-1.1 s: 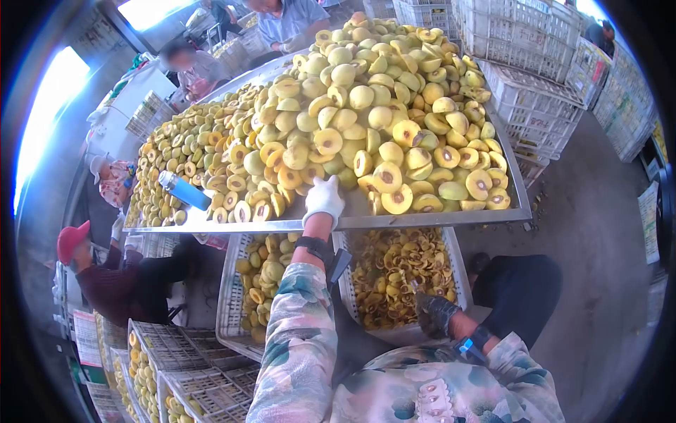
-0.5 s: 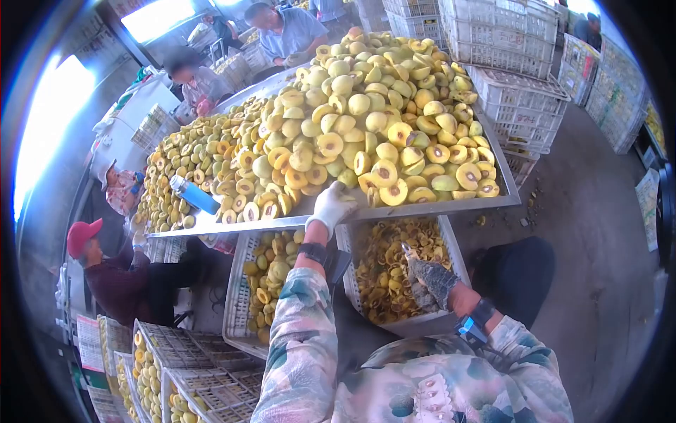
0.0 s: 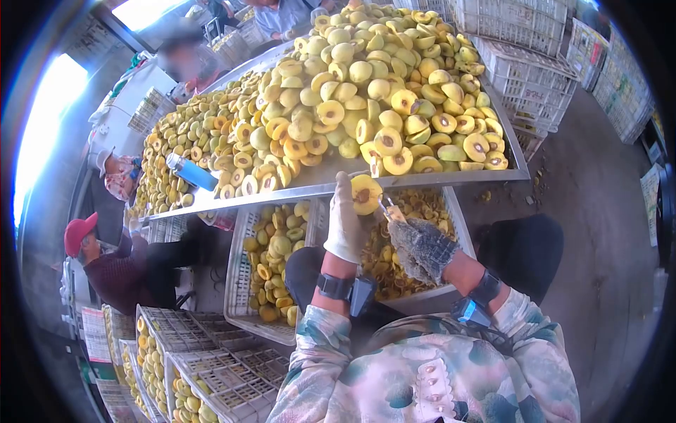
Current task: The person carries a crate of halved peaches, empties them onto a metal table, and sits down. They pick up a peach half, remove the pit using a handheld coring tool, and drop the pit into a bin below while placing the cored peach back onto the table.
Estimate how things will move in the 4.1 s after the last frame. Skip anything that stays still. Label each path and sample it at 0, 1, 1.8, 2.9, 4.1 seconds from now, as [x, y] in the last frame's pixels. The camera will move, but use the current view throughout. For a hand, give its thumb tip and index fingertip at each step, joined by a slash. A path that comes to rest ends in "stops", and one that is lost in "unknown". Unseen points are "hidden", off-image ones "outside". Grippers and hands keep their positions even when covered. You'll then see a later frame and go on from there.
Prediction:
metal coring tool: [392, 211] [400, 271] [418, 218] [384, 241] [411, 258]
yellow peach half: [376, 166] [376, 166] [358, 162] [376, 224] hidden
left hand: [340, 177]/[368, 180] [279, 217]/[256, 203] [357, 153]/[360, 148] [365, 203]/[379, 205] [365, 155]/[355, 149]
right hand: [394, 227]/[391, 237] [397, 275]/[404, 284] [423, 245]/[413, 240] [392, 256]/[377, 258] [415, 273]/[408, 279]

